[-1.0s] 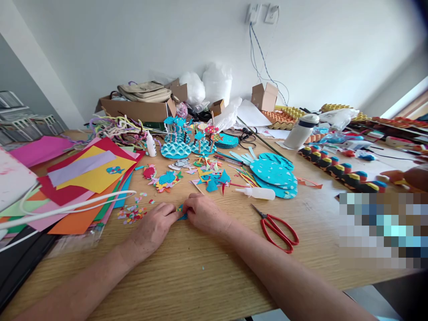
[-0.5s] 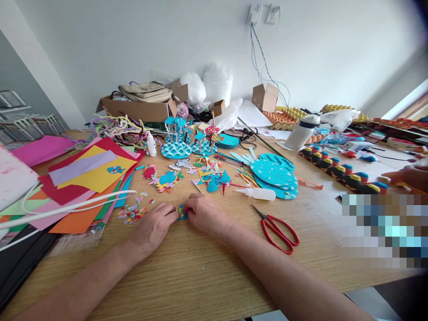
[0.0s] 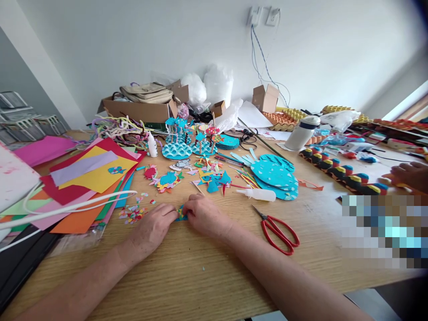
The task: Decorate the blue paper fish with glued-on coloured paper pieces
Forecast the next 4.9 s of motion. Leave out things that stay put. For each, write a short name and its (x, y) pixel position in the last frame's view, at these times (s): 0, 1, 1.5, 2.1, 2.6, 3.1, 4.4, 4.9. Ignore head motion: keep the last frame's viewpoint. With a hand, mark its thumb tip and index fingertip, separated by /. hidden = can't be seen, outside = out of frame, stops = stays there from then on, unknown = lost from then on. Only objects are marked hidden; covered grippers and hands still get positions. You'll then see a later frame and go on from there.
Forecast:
blue paper fish: (181, 213) (185, 206) stops
left hand: (168, 217)/(179, 220) (159, 201)/(164, 202) (165, 208)/(171, 204) (121, 209)/(126, 211) (130, 208)/(132, 212) (128, 206)/(129, 211) (134, 236)/(139, 238) (138, 231)/(142, 237)
right hand: (190, 211)/(183, 214) (196, 197)/(187, 200) (201, 192)/(193, 189) (201, 194)/(192, 193) (199, 195)/(190, 197) (197, 196)/(189, 198) (194, 200)/(185, 202) (195, 199)/(187, 202)

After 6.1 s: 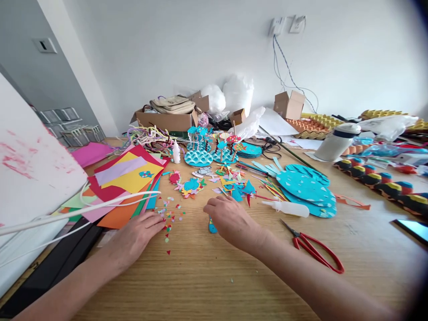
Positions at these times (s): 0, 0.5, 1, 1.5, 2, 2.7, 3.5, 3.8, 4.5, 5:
blue paper fish: (212, 226) (214, 214) stops
left hand: (153, 230)/(168, 226) (145, 235)/(157, 234) (138, 239)/(154, 236) (133, 240)/(150, 237) (131, 240)/(149, 235) (128, 233)/(139, 236) (149, 234)/(159, 224) (148, 231)/(157, 224) (142, 230)/(156, 224) (152, 233)/(167, 223)
right hand: (217, 216)/(209, 219) (186, 227)/(180, 230) (185, 229)/(181, 232) (166, 236)/(158, 234) (164, 241)/(156, 237) (166, 233)/(161, 234) (202, 223)/(196, 228) (175, 225)/(169, 226) (176, 224)/(169, 225) (198, 223)/(191, 227)

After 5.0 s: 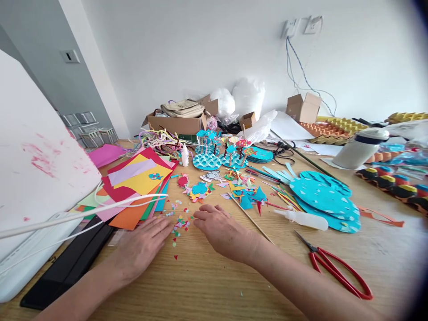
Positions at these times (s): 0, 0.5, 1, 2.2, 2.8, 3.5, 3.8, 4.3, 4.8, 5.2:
red-handled scissors: (334, 266) (334, 266) hidden (332, 268) (287, 195) (344, 224) (349, 253) (362, 313) (342, 294) (348, 299)
red paper scrap: (259, 207) (259, 207) (259, 207) (259, 207) (259, 207) (290, 212) (285, 228) (276, 222) (284, 231) (287, 237)
left hand: (160, 236)/(174, 227) (152, 229)/(163, 231) (166, 212)/(179, 212) (243, 196)/(250, 196) (244, 197)/(251, 202) (263, 201)/(271, 210) (289, 234)/(290, 236) (276, 228)/(271, 229) (287, 238)/(277, 238) (290, 244)/(281, 245)
right hand: (206, 229)/(198, 233) (201, 213)/(196, 218) (178, 228)/(173, 228) (337, 270)/(339, 278) (274, 194)/(280, 197) (297, 214)/(311, 215) (294, 233)/(309, 235) (313, 278)/(327, 300) (298, 258)/(294, 279) (301, 260)/(293, 279)

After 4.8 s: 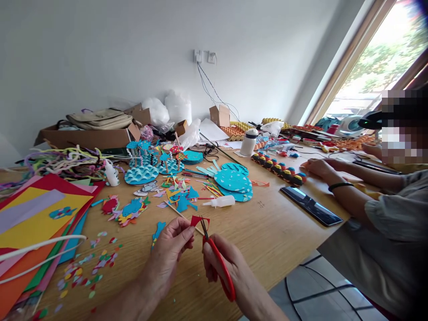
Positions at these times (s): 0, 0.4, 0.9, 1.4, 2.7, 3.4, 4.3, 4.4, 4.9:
red-handled scissors: (216, 256) (216, 258) (220, 258) (231, 270) (229, 270) (226, 263) (228, 262) (232, 262) (223, 262)
red paper scrap: (198, 221) (201, 225) (201, 227) (207, 235) (209, 237) (203, 225) (202, 230) (201, 229) (200, 227)
left hand: (197, 227)/(193, 230) (200, 231)/(196, 235) (201, 233)/(199, 232) (207, 240)/(208, 243) (205, 234)/(204, 239) (202, 229)/(199, 232) (204, 232)/(202, 237) (203, 231)/(201, 236) (201, 229)/(197, 230)
right hand: (202, 241)/(207, 258) (202, 242)/(205, 259) (206, 245)/(212, 262) (218, 259)/(224, 267) (228, 263)/(233, 270) (216, 255)/(223, 264) (218, 253)/(226, 264) (221, 253)/(229, 262) (216, 257)/(223, 265)

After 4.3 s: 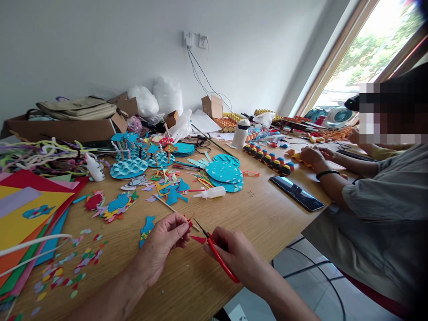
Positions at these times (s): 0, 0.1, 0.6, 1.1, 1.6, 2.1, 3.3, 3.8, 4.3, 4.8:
red-handled scissors: (216, 251) (220, 251) (212, 251) (208, 253) (209, 253) (209, 254) (185, 230) (185, 240) (202, 231) (204, 229)
red paper scrap: (190, 222) (189, 221) (188, 219) (187, 219) (188, 221) (189, 223) (179, 238) (181, 236) (182, 235) (184, 235)
left hand: (192, 224)/(190, 229) (191, 223)/(189, 228) (189, 221)/(185, 222) (189, 222)/(186, 223) (191, 224)/(186, 225) (191, 226)/(187, 227) (187, 235)/(181, 239) (173, 242)/(178, 244) (182, 238)/(184, 245) (184, 235)/(186, 241)
right hand: (207, 243)/(215, 253) (210, 242)/(217, 251) (204, 247)/(211, 254) (200, 245)/(207, 252) (201, 246)/(207, 253) (202, 248)/(210, 258) (183, 234)/(187, 231) (190, 243)/(191, 241) (202, 232)/(203, 232) (199, 232)/(202, 230)

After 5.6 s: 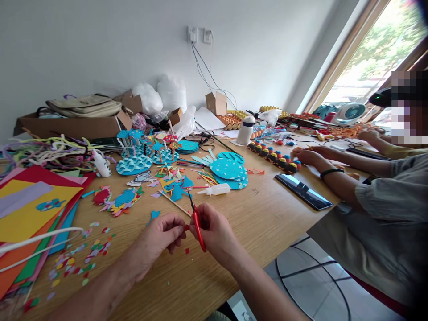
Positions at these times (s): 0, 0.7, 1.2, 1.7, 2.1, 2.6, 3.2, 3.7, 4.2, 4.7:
red-handled scissors: (198, 225) (200, 247) (198, 249) (200, 248) (201, 248) (202, 253) (213, 252) (214, 251) (216, 253) (224, 249)
red paper scrap: (187, 227) (178, 216) (179, 218) (181, 220) (182, 223) (183, 229) (181, 235) hidden hidden hidden
left hand: (192, 228)/(188, 233) (180, 216)/(180, 220) (182, 219)/(182, 220) (184, 221)/(182, 223) (184, 222)/(182, 222) (186, 229)/(186, 228) (183, 233)/(184, 236) (178, 235)/(186, 233) (186, 230)/(194, 233) (185, 249)/(186, 256)
right hand: (192, 228)/(194, 223) (197, 243)/(201, 246) (195, 242)/(200, 244) (199, 244)/(201, 246) (201, 245)/(203, 247) (202, 250)/(204, 251) (213, 246)/(218, 251) (216, 245)/(221, 250) (218, 250)/(222, 255) (219, 241)/(225, 247)

